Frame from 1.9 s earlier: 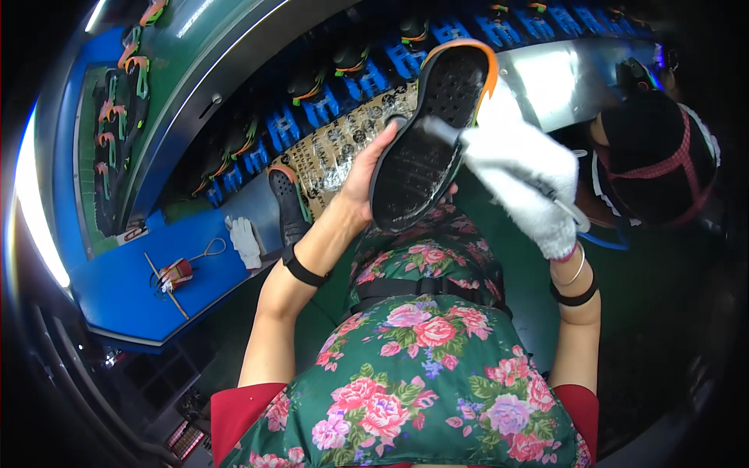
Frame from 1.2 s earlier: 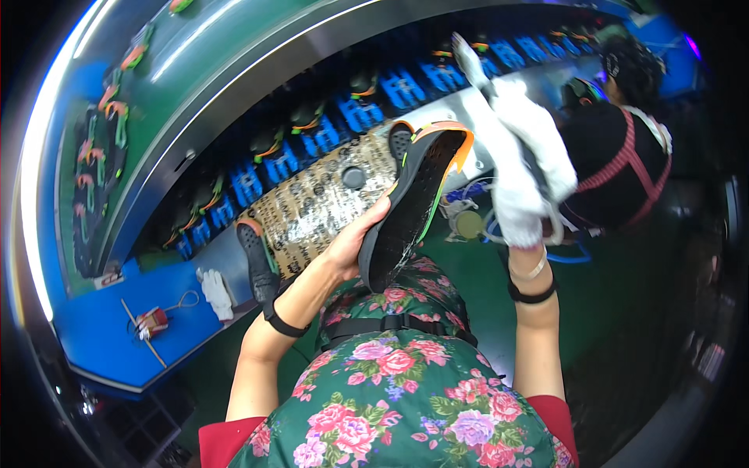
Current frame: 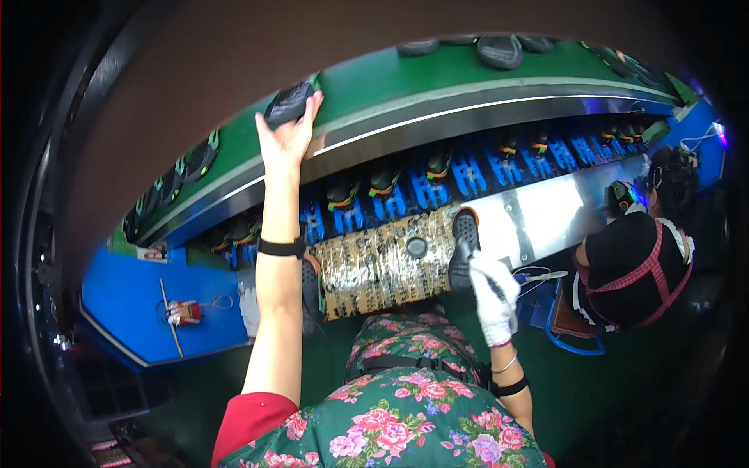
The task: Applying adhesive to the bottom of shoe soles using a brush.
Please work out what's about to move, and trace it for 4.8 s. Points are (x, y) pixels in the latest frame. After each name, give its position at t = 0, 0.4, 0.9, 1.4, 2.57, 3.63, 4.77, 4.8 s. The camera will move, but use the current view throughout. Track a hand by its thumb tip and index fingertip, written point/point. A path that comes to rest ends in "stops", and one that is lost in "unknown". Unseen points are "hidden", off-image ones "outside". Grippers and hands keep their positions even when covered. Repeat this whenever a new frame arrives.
glue brush with feed tube: (480, 269) (474, 282) (502, 275) (513, 241) (456, 235) (430, 269) (447, 278) (445, 282)
black sole with orange and green trim: (293, 103) (300, 104) (309, 106) stops
black sole with orange and green trim: (500, 50) (500, 50) (500, 50) (467, 173) (441, 262) (437, 261) (438, 237) (439, 237)
left hand: (254, 114)/(305, 93) (335, 89)/(354, 80) (374, 80)/(363, 79) (325, 165)/(328, 156) (390, 245)/(443, 241) (395, 264)/(444, 265) (368, 228)/(443, 236) (368, 227)/(443, 235)
right hand: (477, 274)/(478, 264) (466, 281)/(470, 271) (484, 269)/(486, 256) (509, 255)/(507, 244) (461, 265)/(460, 248) (445, 301)/(434, 280) (454, 305)/(450, 292) (451, 309)/(445, 296)

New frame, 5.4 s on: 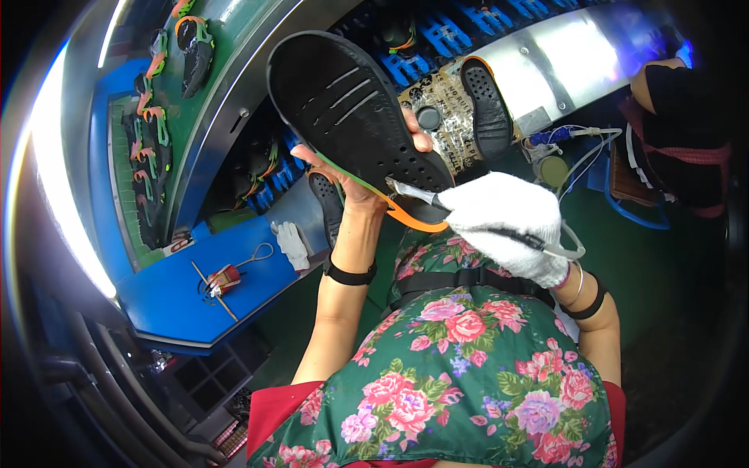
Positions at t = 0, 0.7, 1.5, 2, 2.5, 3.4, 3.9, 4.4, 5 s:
glue brush with feed tube: (442, 202) (450, 212) (450, 198) (465, 220) (456, 211) (507, 178) (503, 123) (465, 135) (480, 122)
black sole with orange and green trim: (360, 129) (354, 121) (379, 102) (404, 108) (467, 131) (461, 155) (462, 129) (470, 137) (458, 113)
left hand: (284, 160)/(388, 95) (272, 173)/(382, 84) (287, 142)/(398, 65) (297, 122)/(427, 66) (401, 85)/(478, 108) (439, 153)/(463, 152) (413, 135)/(476, 121) (430, 143)/(486, 133) (420, 116)/(483, 106)
right hand: (461, 237)/(457, 226) (468, 239)/(463, 229) (476, 229)/(472, 223) (484, 229)/(479, 219) (472, 249)/(457, 243) (507, 189)/(506, 182) (517, 154)/(517, 140) (498, 180)/(480, 162) (505, 170)/(492, 156)

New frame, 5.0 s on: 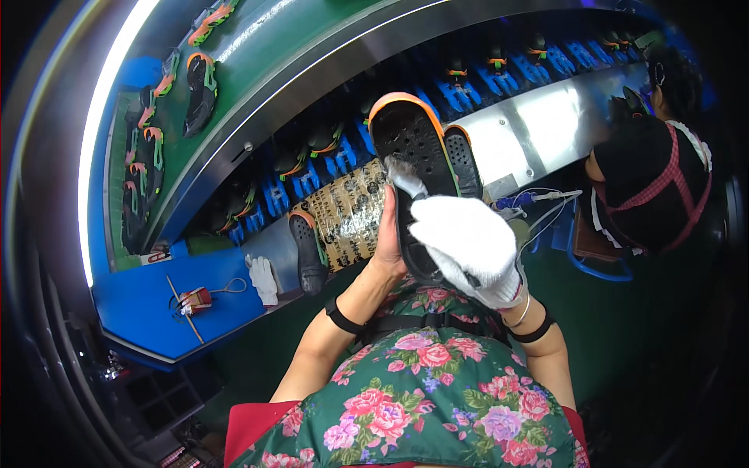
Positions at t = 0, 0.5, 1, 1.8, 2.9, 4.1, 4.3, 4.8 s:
glue brush with feed tube: (424, 199) (428, 227) (424, 249) (416, 286) (442, 241) (560, 132) (513, 154) (489, 176)
black sole with orange and green trim: (415, 185) (397, 168) (398, 166) (422, 180) (428, 185) (362, 142) (264, 59) (256, 48)
left hand: (381, 186)/(440, 180) (361, 170)/(431, 153) (360, 163)/(434, 151) (376, 164)/(445, 164) (402, 176)/(441, 178) (299, 155)/(381, 124) (223, 87)/(283, 50) (277, 46)/(304, 31)
right hand: (442, 239)/(429, 228) (442, 244)/(440, 238) (436, 277)/(427, 271) (437, 306)/(428, 298) (455, 255)/(449, 249) (564, 153)/(568, 138) (524, 169)/(523, 156) (496, 186)/(497, 170)

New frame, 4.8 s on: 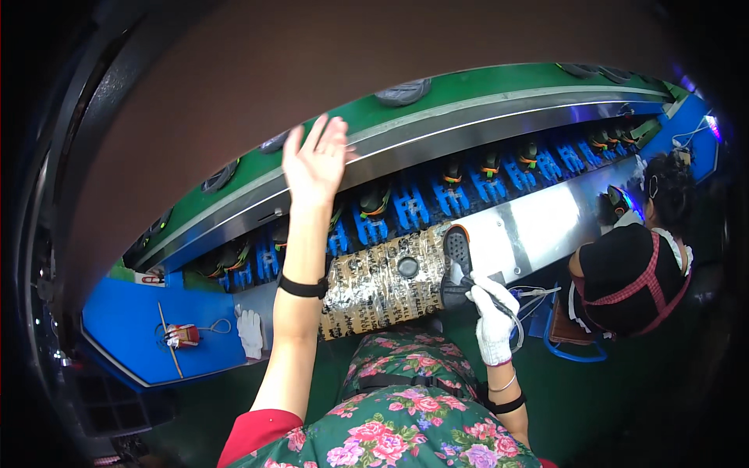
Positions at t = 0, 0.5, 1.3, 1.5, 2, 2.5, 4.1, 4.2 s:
glue brush with feed tube: (473, 284) (493, 285) (447, 301) (443, 305) (441, 272) (421, 290) (420, 338) (420, 341)
black sole with orange and green trim: (404, 91) (382, 142) (416, 322) (419, 316) (427, 308) (429, 300) (408, 288) (408, 288)
left hand: (305, 127)/(331, 114) (316, 157)/(307, 152) (370, 295)/(436, 305) (371, 294)/(437, 306) (382, 295)/(433, 282) (375, 306)/(424, 294) (343, 277)/(424, 278) (342, 277)/(423, 281)
right hand: (478, 293)/(481, 279) (499, 291)/(500, 279) (453, 314)/(452, 295) (449, 318)/(447, 300) (439, 319)/(436, 292) (429, 342)/(427, 306) (427, 365)/(418, 354) (429, 365)/(420, 354)

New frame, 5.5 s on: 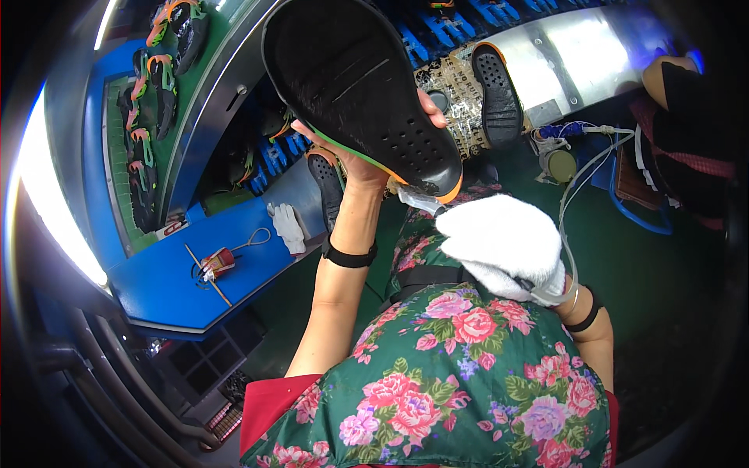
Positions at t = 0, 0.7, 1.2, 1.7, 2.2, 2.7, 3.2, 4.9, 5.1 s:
glue brush with feed tube: (445, 214) (470, 195) (464, 193) (444, 217) (455, 224) (492, 154) (506, 166) (492, 131) (468, 155)
black sole with orange and green trim: (365, 103) (379, 98) (396, 97) (468, 127) (455, 139) (449, 141) (468, 134) (449, 110) (442, 99)
left hand: (281, 136)/(413, 96) (294, 131)/(406, 63) (301, 106)/(430, 80) (397, 78)/(474, 105) (396, 85)/(477, 118) (436, 143)/(461, 139) (411, 133)/(485, 124) (407, 115)/(495, 100) (400, 104)/(482, 84)
right hand: (462, 254)/(444, 246) (484, 228)/(483, 219) (481, 232)/(474, 221) (464, 254)/(448, 246) (482, 237)/(480, 233) (500, 170)/(489, 157) (519, 199)/(520, 186) (504, 186)/(496, 166) (495, 188)/(487, 177)

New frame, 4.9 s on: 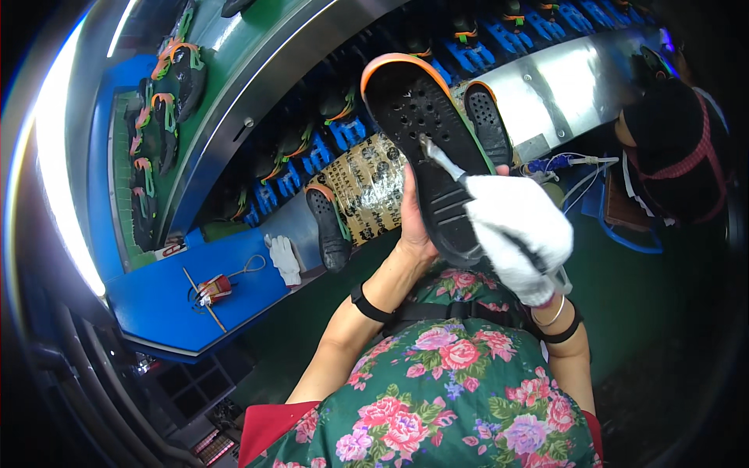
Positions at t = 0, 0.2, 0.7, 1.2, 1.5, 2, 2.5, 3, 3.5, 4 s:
glue brush with feed tube: (466, 181) (443, 205) (446, 206) (452, 230) (446, 248) (452, 220) (449, 228) (462, 186) (435, 225) (449, 187)
black sole with orange and green trim: (431, 158) (424, 148) (410, 134) (408, 131) (423, 138) (458, 137) (479, 140) (449, 136) (410, 160) (357, 196)
left hand: (391, 163)/(476, 146) (384, 153)/(464, 130) (369, 140)/(451, 111) (353, 139)/(454, 108) (358, 139)/(454, 115) (388, 131)/(458, 129) (411, 133)/(449, 133) (404, 131)/(448, 134) (387, 164)/(421, 157) (344, 196)/(336, 186)
right hand: (478, 233)/(467, 215) (469, 235)/(459, 226) (462, 252)/(444, 237) (474, 256)/(466, 245) (470, 274)/(460, 261) (473, 264)/(457, 255) (468, 270)/(446, 263) (478, 202)/(471, 190) (445, 228)/(433, 222) (452, 192)/(447, 178)

